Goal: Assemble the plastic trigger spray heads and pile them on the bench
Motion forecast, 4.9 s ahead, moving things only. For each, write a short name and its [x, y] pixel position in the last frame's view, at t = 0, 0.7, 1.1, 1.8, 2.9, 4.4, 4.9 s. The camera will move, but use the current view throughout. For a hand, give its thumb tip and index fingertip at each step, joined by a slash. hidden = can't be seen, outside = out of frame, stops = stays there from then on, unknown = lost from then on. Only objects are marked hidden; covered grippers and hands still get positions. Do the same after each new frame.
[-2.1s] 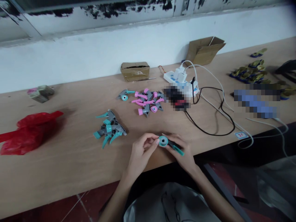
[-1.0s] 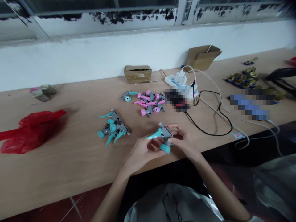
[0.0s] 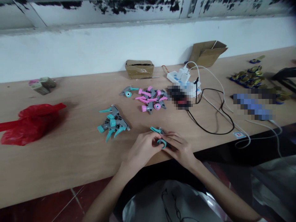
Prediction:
teal and grey trigger spray head: [160, 138] [159, 135] [154, 133] [149, 130] [160, 129] [157, 134] [158, 130]
left hand: [162, 144]/[163, 141] [159, 146]/[162, 141] [155, 142]/[157, 140] [143, 139]/[143, 142] [154, 134]/[156, 138] [157, 140]/[158, 142] [160, 139]/[159, 138]
right hand: [163, 148]/[159, 138] [163, 144]/[158, 138] [158, 141]/[153, 140] [149, 138]/[149, 137] [159, 139]/[160, 130] [159, 142]/[159, 135] [160, 139]/[158, 133]

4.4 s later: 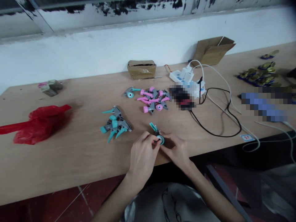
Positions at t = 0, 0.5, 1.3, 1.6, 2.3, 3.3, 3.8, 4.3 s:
teal and grey trigger spray head: [158, 135] [159, 132] [156, 133] [152, 136] [113, 119] [131, 114] stops
teal and grey trigger spray head: [130, 93] [130, 93] [130, 93] [130, 93] [130, 93] [123, 90] [166, 135] [165, 137]
white round gasket: [160, 140] [160, 137] [154, 141] [151, 142] hidden hidden hidden hidden
white round gasket: [130, 95] [130, 95] [130, 95] [130, 95] [130, 95] [122, 93] hidden hidden
left hand: [158, 142]/[159, 143] [161, 140]/[161, 139] [154, 143]/[155, 141] [155, 146]/[153, 138] [117, 121]/[115, 117] [128, 96]/[127, 94] [167, 138]/[169, 138] [165, 145]/[166, 135]
right hand: [160, 143]/[160, 137] [162, 140]/[160, 134] [158, 143]/[156, 137] [154, 144]/[151, 140] [167, 141]/[167, 134] [167, 141]/[166, 135] [167, 146]/[165, 135] [168, 147]/[163, 136]

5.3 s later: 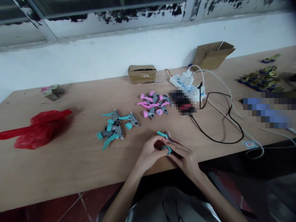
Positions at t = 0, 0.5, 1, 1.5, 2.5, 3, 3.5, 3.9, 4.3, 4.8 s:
left hand: [168, 151]/[168, 144] [167, 149]/[167, 143] [169, 151]/[169, 144] [168, 150]/[167, 142] [164, 150]/[168, 145] [160, 148]/[165, 147] [167, 150]/[168, 148] [166, 148]/[167, 148] [166, 146]/[165, 148] [164, 149]/[169, 149]

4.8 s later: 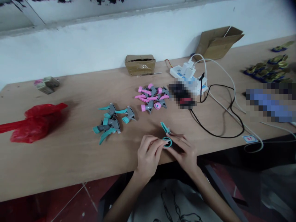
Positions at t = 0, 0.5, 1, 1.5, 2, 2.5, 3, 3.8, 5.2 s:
teal and grey trigger spray head: [167, 136] [166, 137] [166, 136] [166, 137] [166, 137] [167, 136] [164, 137] [104, 122] [127, 125]
pink and grey trigger spray head: [147, 105] [147, 105] [147, 105] [147, 105] [147, 105] [147, 105] [147, 105] [147, 105] [171, 142]
left hand: [160, 144]/[165, 144] [164, 147]/[166, 147] [163, 146]/[164, 145] [164, 145]/[164, 144] [163, 144]/[166, 145] [164, 146]/[168, 147] [159, 146]/[161, 149] [107, 121]/[104, 116] [169, 145]/[171, 139]
right hand: [167, 147]/[166, 136] [166, 148]/[165, 137] [167, 148]/[165, 137] [166, 148]/[164, 137] [166, 148]/[164, 137] [167, 148]/[164, 138] [164, 148]/[161, 138] [157, 146]/[155, 135] [171, 146]/[168, 134]

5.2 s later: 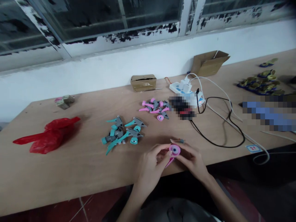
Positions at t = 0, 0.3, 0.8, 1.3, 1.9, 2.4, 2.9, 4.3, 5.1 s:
pink and grey trigger spray head: [175, 151] [170, 154] [166, 152] [165, 148] [164, 149] [163, 149] [165, 147] [167, 142] [168, 146]
white round gasket: [175, 149] hidden hidden hidden hidden hidden hidden [157, 139] [166, 144]
left hand: [173, 153]/[175, 148] [167, 156]/[165, 152] [160, 154]/[160, 150] [159, 150]/[160, 145] [161, 147]/[155, 144] [158, 148]/[155, 144] [158, 147]/[157, 142] [153, 138]/[155, 143] [165, 146]/[166, 147]
right hand: [175, 156]/[172, 144] [168, 158]/[164, 148] [161, 155]/[157, 147] [160, 150]/[157, 142] [159, 151]/[155, 142] [159, 152]/[155, 143] [161, 149]/[158, 142] [164, 147]/[166, 137] [164, 151]/[164, 142]

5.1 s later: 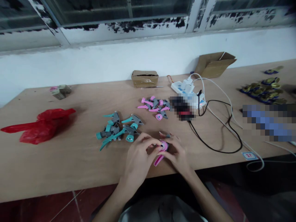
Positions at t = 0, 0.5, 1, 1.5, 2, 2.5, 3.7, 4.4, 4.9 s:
pink and grey trigger spray head: [164, 147] [167, 145] [166, 146] [165, 147] [138, 142] [124, 126] [120, 131] stops
pink and grey trigger spray head: [160, 115] [160, 115] [160, 115] [160, 115] [160, 115] [160, 115] [169, 147] [165, 151] [164, 152]
white round gasket: [162, 146] hidden hidden hidden hidden hidden [115, 131] hidden hidden
left hand: [160, 147]/[162, 148] [163, 145]/[164, 145] [161, 147]/[162, 147] [159, 146]/[161, 145] [136, 139]/[135, 135] [139, 124]/[136, 121] [163, 151]/[165, 148] [157, 151]/[160, 144] [157, 153]/[160, 148]
right hand: [159, 151]/[160, 142] [163, 150]/[165, 143] [162, 150]/[164, 142] [161, 150]/[163, 143] [156, 157]/[161, 136] [161, 146]/[159, 142] [164, 153]/[167, 138] [159, 155]/[157, 146] [159, 155]/[158, 148]

